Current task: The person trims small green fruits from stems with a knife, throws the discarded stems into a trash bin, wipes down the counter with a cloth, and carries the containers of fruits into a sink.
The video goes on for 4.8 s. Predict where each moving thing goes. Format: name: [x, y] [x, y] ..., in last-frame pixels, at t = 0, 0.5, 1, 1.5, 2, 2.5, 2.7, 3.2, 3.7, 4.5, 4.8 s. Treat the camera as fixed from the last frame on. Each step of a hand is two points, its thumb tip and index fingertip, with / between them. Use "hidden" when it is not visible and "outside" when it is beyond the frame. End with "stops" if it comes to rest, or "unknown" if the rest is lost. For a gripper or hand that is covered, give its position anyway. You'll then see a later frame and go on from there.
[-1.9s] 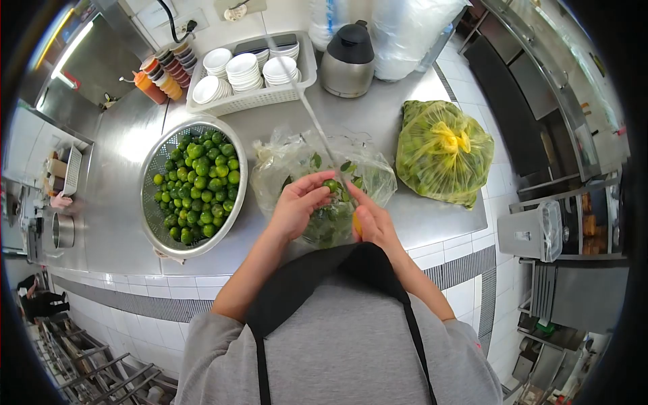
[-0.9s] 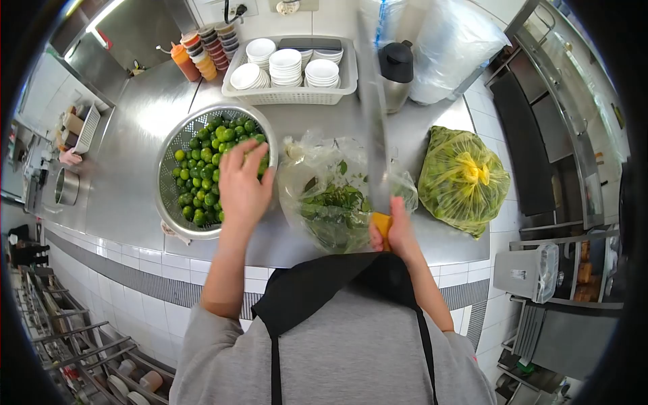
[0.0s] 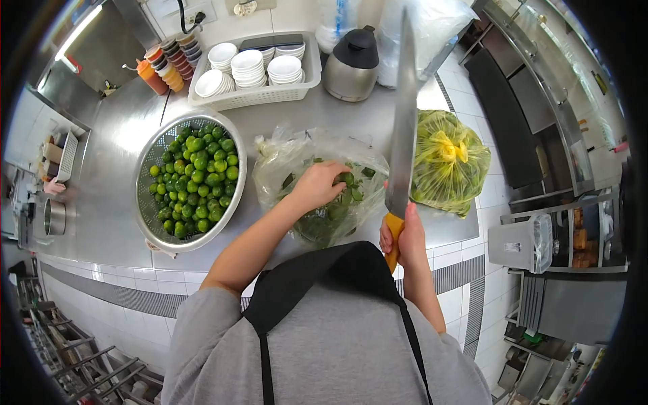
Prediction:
long knife with yellow handle: [402, 157] [393, 152] [369, 143] [335, 139] [352, 138] [388, 136] [418, 144] [427, 153] [312, 142] [312, 141] [341, 139]
small green lime: [345, 179] [345, 174] [302, 181] [337, 179] [338, 186] hidden hidden hidden hidden hidden hidden
small green lime: hidden hidden hidden hidden hidden hidden hidden [354, 173] [329, 182] stops
left hand: [343, 185]/[348, 171] [341, 180]/[347, 164] [313, 176]/[314, 179] [333, 184]/[337, 170] [340, 195]/[338, 179] [242, 176]/[240, 147] [289, 171]/[293, 155] [354, 178]/[358, 163] [326, 191]/[330, 172] [330, 189]/[329, 170] [332, 190]/[330, 171]
right hand: [411, 201]/[387, 189] [401, 200]/[378, 189] [388, 202]/[365, 190] [357, 215]/[357, 183] [360, 189]/[345, 182] [402, 185]/[384, 167] [427, 187]/[404, 174] [426, 205]/[409, 190] [342, 215]/[348, 180] [344, 209]/[348, 178] [353, 197]/[344, 182]

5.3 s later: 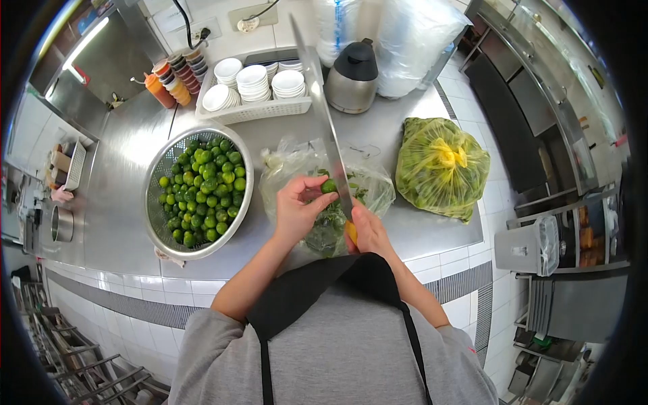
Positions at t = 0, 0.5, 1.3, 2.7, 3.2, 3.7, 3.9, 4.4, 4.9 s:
long knife with yellow handle: [333, 152] [339, 153] [429, 171] [355, 161] [343, 157] [328, 159] [340, 158] [342, 153] [369, 163]
small green lime: [328, 186] [330, 202] hidden hidden hidden hidden hidden hidden hidden
small green lime: hidden hidden hidden [327, 189] [333, 191] [330, 190] [334, 193] [289, 187] hidden
left hand: [331, 195]/[327, 179] [333, 212]/[330, 197] [385, 195]/[387, 183] [327, 195]/[334, 182] [334, 197]/[335, 182] [331, 198]/[330, 183] [338, 199]/[333, 186] [290, 193]/[285, 181] [334, 201]/[337, 190]
right hand: [355, 207]/[341, 193] [356, 192]/[330, 203] [441, 213]/[410, 200] [372, 209]/[369, 193] [362, 201]/[341, 208] [355, 211]/[344, 195] [357, 202]/[343, 195] [360, 194]/[348, 185] [383, 208]/[373, 195]

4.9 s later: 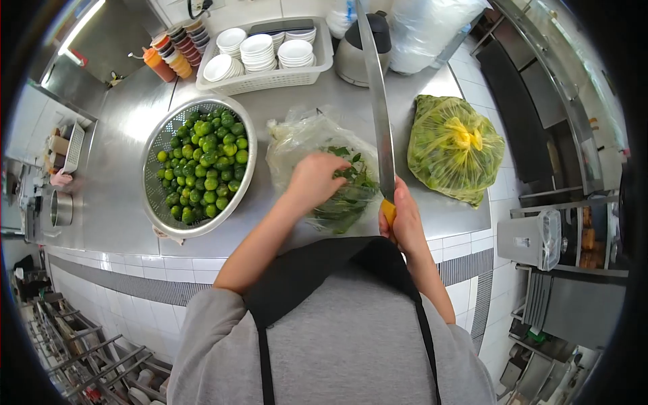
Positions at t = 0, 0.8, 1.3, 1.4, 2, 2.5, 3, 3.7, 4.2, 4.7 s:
long knife with yellow handle: [383, 137] [339, 134] [349, 133] [357, 133] [346, 125] [366, 129] [367, 142] [389, 182] [355, 171] [336, 162]
left hand: [343, 176]/[347, 165] [343, 181]/[346, 161] [343, 179]/[342, 162] [343, 178]/[341, 160] [347, 180]/[342, 163] [218, 166]/[228, 147] [344, 197]/[334, 196] [356, 227]/[358, 213] [343, 208]/[342, 192] [341, 198]/[342, 181]
right hand: [397, 187]/[385, 172] [362, 195]/[359, 170] [366, 184]/[356, 169] [369, 183]/[359, 171] [366, 173]/[349, 170] [385, 176]/[366, 168] [385, 188]/[365, 199] [404, 213]/[390, 227] [373, 216]/[366, 200] [362, 218]/[363, 191]

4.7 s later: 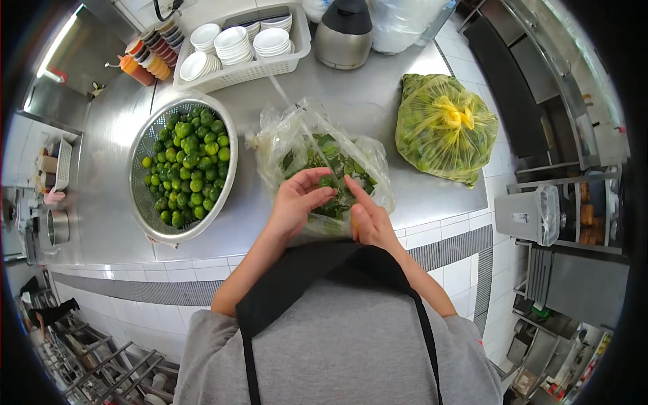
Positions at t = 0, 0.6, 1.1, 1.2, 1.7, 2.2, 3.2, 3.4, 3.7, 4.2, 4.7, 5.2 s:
long knife with yellow handle: [319, 152] [319, 153] [328, 143] [338, 144] [362, 135] [379, 142] [355, 134] [345, 138] [348, 134] [339, 140] [326, 135] [342, 133]
small green lime: [328, 181] [331, 182] [333, 179] [337, 183] [295, 166] hidden hidden hidden hidden hidden hidden hidden
small green lime: hidden hidden hidden hidden hidden hidden [330, 183] [329, 178] [333, 178] [328, 185] [328, 169] [337, 176]
left hand: [328, 189]/[327, 171] [332, 190]/[329, 176] [336, 188]/[332, 172] [339, 191]/[334, 176] [300, 177]/[292, 160] [351, 196]/[354, 185] [331, 193]/[332, 172] [332, 189]/[332, 167] [335, 190]/[333, 169] [325, 193]/[329, 176] [330, 180]/[326, 163] [342, 186]/[334, 171]
right hand: [350, 208]/[350, 179] [345, 205]/[345, 180] [357, 199]/[346, 182] [358, 193]/[345, 185] [379, 185]/[363, 174] [395, 196]/[373, 185] [369, 187]/[343, 186] [371, 189]/[347, 184] [373, 185]/[355, 224] [369, 183]/[365, 223] [358, 199]/[347, 178] [368, 181]/[352, 209]

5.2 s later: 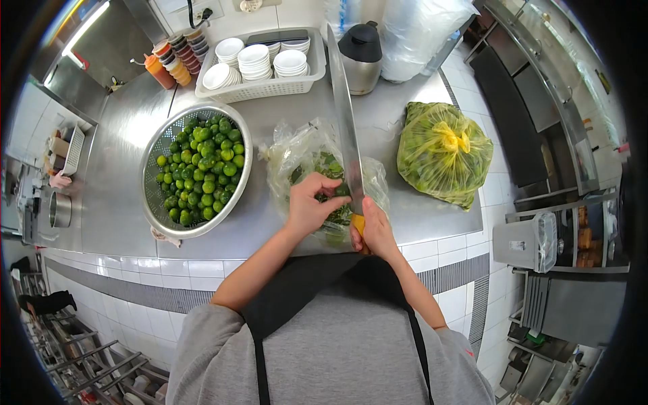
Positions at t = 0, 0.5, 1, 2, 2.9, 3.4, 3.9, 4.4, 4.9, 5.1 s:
long knife with yellow handle: [349, 150] [392, 145] [390, 148] [405, 149] [452, 165] [458, 160] [439, 163] [387, 158] [308, 166] [316, 160]
beige cleaning cloth: [163, 237] [163, 237] [163, 237] [174, 244] [392, 104] [381, 112] stops
small green lime: [341, 189] [240, 160] hidden hidden hidden hidden hidden hidden hidden hidden
left hand: [346, 199]/[339, 184] [252, 167]/[231, 153] [336, 195]/[339, 186] [163, 226]/[154, 221] [388, 70]/[379, 68] [371, 102]/[369, 100] [379, 91]/[383, 88] [353, 205]/[362, 191] [344, 202]/[349, 184] [343, 197]/[345, 178]
right hand: [370, 195]/[354, 220] [402, 197]/[378, 214] [398, 198]/[372, 205] [412, 195]/[387, 190] [445, 225]/[417, 207] [449, 222]/[422, 207] [438, 214]/[409, 202] [397, 196]/[385, 221] [345, 225]/[359, 190] [345, 220]/[360, 186]

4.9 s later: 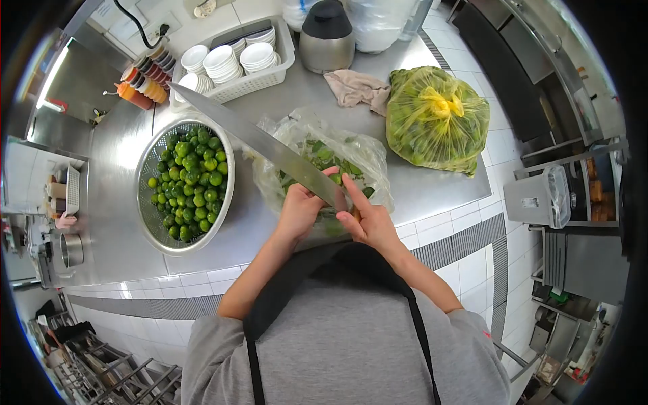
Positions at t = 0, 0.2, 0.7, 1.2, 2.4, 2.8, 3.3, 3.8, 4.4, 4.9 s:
long knife with yellow handle: [289, 162] [295, 154] [314, 137] [326, 131] [306, 155] [311, 147] [317, 145] [320, 152] [386, 128] [338, 177]
small green lime: [341, 182] [338, 179] [329, 174] [325, 194] hidden hidden hidden hidden hidden hidden
left hand: [334, 192]/[336, 172] [332, 187]/[331, 166] [331, 182]/[327, 165] [329, 202]/[322, 184] [328, 191]/[331, 174] [329, 193]/[324, 173] [330, 190]/[325, 173] [273, 188]/[266, 176] [353, 174]/[352, 170] [313, 233]/[307, 222]
right hand: [337, 217]/[347, 177] [336, 211]/[347, 173] [356, 200]/[346, 179] [348, 182]/[331, 186] [345, 217]/[351, 181] [342, 210]/[344, 180] [351, 206]/[342, 183] [352, 184]/[339, 208] [401, 168]/[397, 154] [364, 219]/[363, 208]

